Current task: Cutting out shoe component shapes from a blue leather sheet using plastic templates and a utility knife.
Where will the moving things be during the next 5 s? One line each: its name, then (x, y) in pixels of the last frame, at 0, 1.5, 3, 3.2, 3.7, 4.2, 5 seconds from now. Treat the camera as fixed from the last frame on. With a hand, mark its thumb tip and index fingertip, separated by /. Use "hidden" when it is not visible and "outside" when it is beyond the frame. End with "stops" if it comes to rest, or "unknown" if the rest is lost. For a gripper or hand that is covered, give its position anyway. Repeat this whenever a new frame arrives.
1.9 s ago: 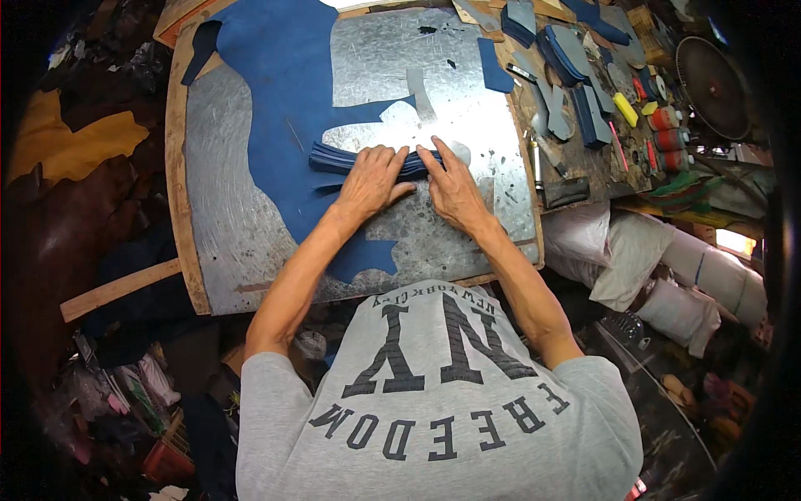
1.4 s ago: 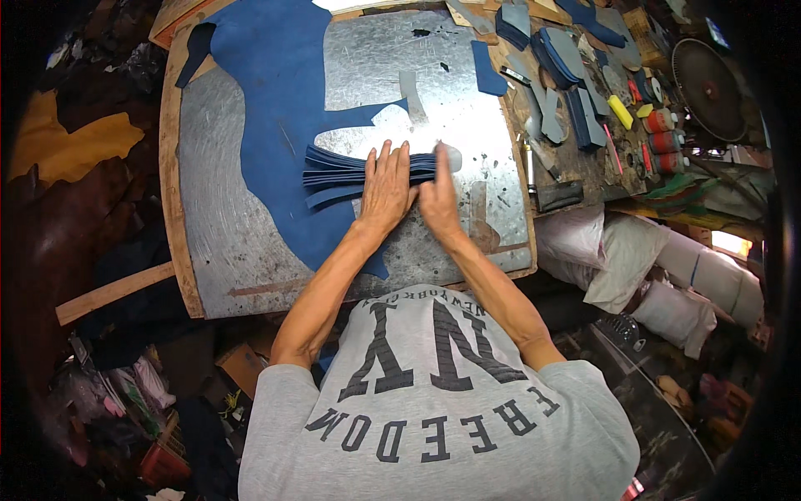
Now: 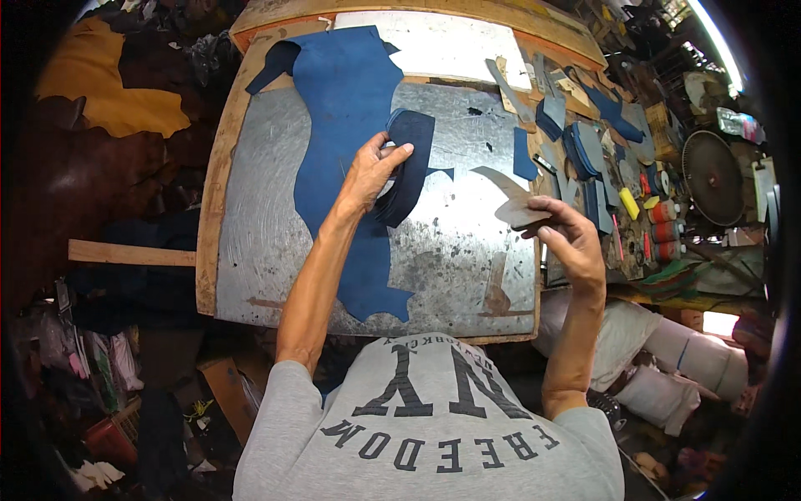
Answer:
stack of blue leather cut pieces: (407, 165) (417, 188) (584, 176) (622, 170) (602, 170) stops
grey curved template: (511, 195) (401, 199) (579, 172) (623, 168) (603, 169) stops
left hand: (410, 149)/(392, 139) (448, 217)/(453, 193) (540, 133)/(537, 107) (622, 125)/(611, 106) (603, 112)/(597, 95) (512, 95)/(496, 79) (400, 197)/(382, 160)
right hand: (542, 223)/(531, 201) (487, 204)/(481, 187) (590, 214)/(597, 197) (629, 204)/(629, 199) (611, 195)/(609, 198) (605, 200)/(623, 200) (614, 191)/(628, 180)

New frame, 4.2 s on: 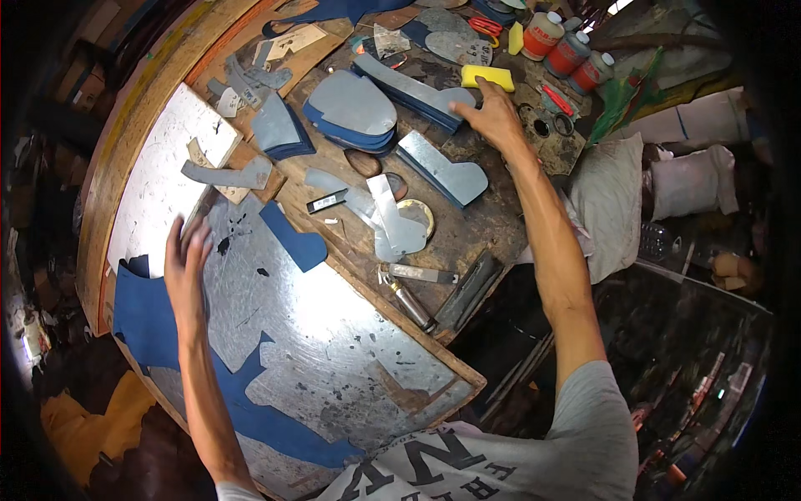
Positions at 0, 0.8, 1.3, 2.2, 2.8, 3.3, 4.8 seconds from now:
grey curved template with tape patch: (357, 200) (357, 200) (357, 200) (357, 200) (357, 200) (368, 208) (330, 426)
left hand: (198, 235)/(184, 215) (269, 375)/(231, 364) (283, 382)/(252, 376) unknown
right hand: (451, 112)/(476, 78) (450, 91)/(455, 55) (263, 177)/(264, 163) (353, 165)/(360, 157) (329, 172)/(332, 144) (335, 165)/(338, 150) (379, 447)/(376, 431)

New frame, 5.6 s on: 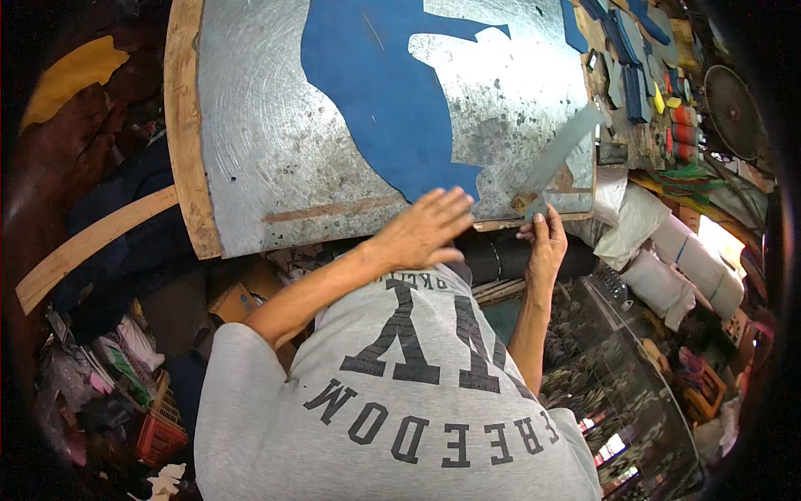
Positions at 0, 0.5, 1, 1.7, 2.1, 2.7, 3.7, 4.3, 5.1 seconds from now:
grey curved template with tape patch: (554, 155) (521, 124) (527, 108) (432, 112) (370, 124) (364, 132) (367, 132) (361, 129) (384, 128)
left hand: (458, 256)/(470, 211) (440, 218)/(431, 176) (411, 207)/(394, 183) (370, 184)/(361, 172) (350, 166)/(337, 148) (366, 136)/(352, 88) (363, 134)/(332, 73) (368, 134)/(335, 72) (367, 126)/(344, 74)
right hand: (535, 214)/(539, 201) (528, 193)/(527, 181) (535, 168)/(532, 158) (482, 152)/(478, 142) (436, 154)/(431, 145) (435, 164)/(435, 149) (432, 199)/(431, 178) (436, 199)/(435, 175) (441, 200)/(441, 175)

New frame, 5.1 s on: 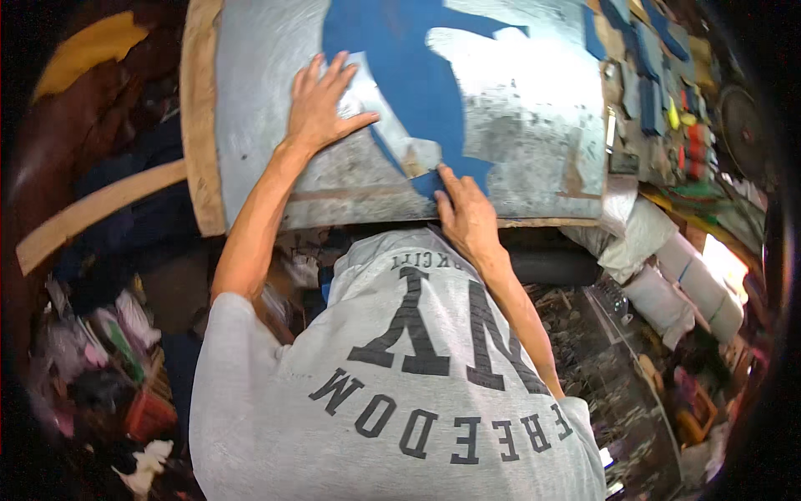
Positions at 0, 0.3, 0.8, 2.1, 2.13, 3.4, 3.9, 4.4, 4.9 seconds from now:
metal-handled utility knife: (611, 130) (611, 130) (604, 114) (340, 78) (340, 78) (346, 101) (358, 122) (383, 154) (404, 184)
left hand: (371, 118)/(349, 67) (335, 123)/(322, 75) (356, 122)/(331, 76) unknown
right hand: (441, 194)/(442, 169) (551, 160)/(555, 148) (595, 116)/(602, 106) (349, 85)/(353, 69) (348, 86)/(352, 69) (359, 107)/(364, 94) (372, 126)/(372, 110) (397, 158)/(394, 141) (416, 188)/(414, 172)

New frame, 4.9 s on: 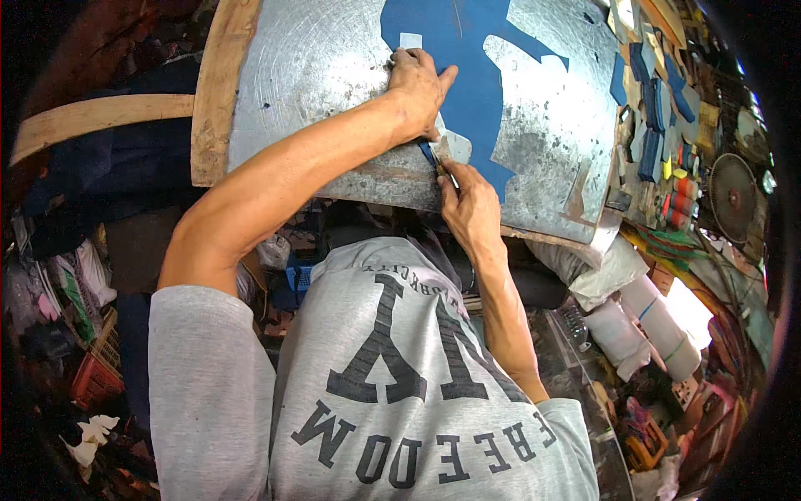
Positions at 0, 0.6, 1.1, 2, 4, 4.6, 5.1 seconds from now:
metal-handled utility knife: (444, 172) (488, 199) (426, 37) (421, 36) (428, 60) (437, 102) (456, 151)
left hand: (426, 130)/(445, 65) (431, 141)/(445, 66) (416, 125)/(408, 57) (416, 125)/(409, 56) (425, 133)/(415, 61) (420, 129)/(412, 58) (418, 128)/(409, 56)
right hand: (448, 180)/(448, 164) (483, 202)/(490, 185) (438, 41)/(430, 31) (434, 39)/(423, 32) (431, 62)/(436, 54) (442, 106)/(444, 98) (462, 157)/(461, 146)

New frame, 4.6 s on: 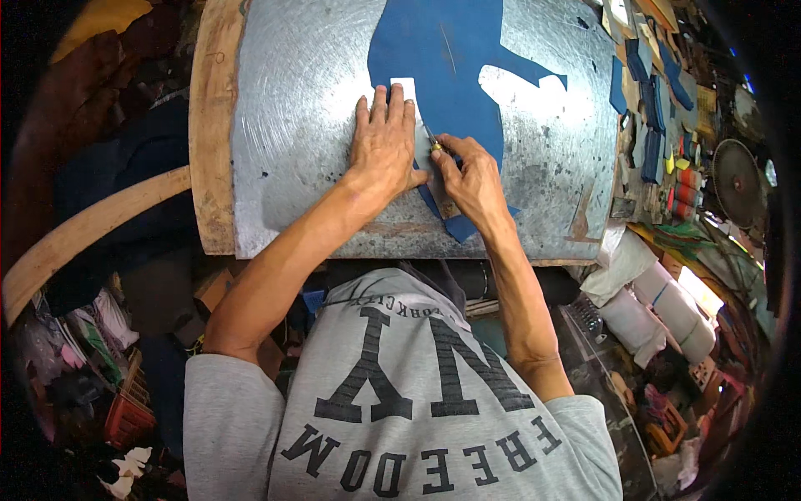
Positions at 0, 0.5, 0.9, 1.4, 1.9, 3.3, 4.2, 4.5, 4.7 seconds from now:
metal-handled utility knife: (437, 148) (460, 196) (460, 195) (460, 199) (462, 186) (478, 210) (471, 226) (464, 269) (486, 251)
left hand: (422, 173)/(407, 100) (420, 172)/(403, 98) (419, 173)/(402, 95) (419, 173)/(400, 97) (418, 174)/(399, 96) (419, 175)/(408, 103) (436, 181)/(436, 103) (440, 178)/(434, 104) (440, 183)/(427, 134)
right hand: (442, 154)/(443, 141) (466, 202)/(465, 189) (467, 202)/(464, 189) (465, 203)/(463, 191) (475, 196)/(468, 181) (484, 218)/(484, 203) (472, 234)/(476, 220) (467, 275)/(473, 260) (487, 259)/(487, 244)

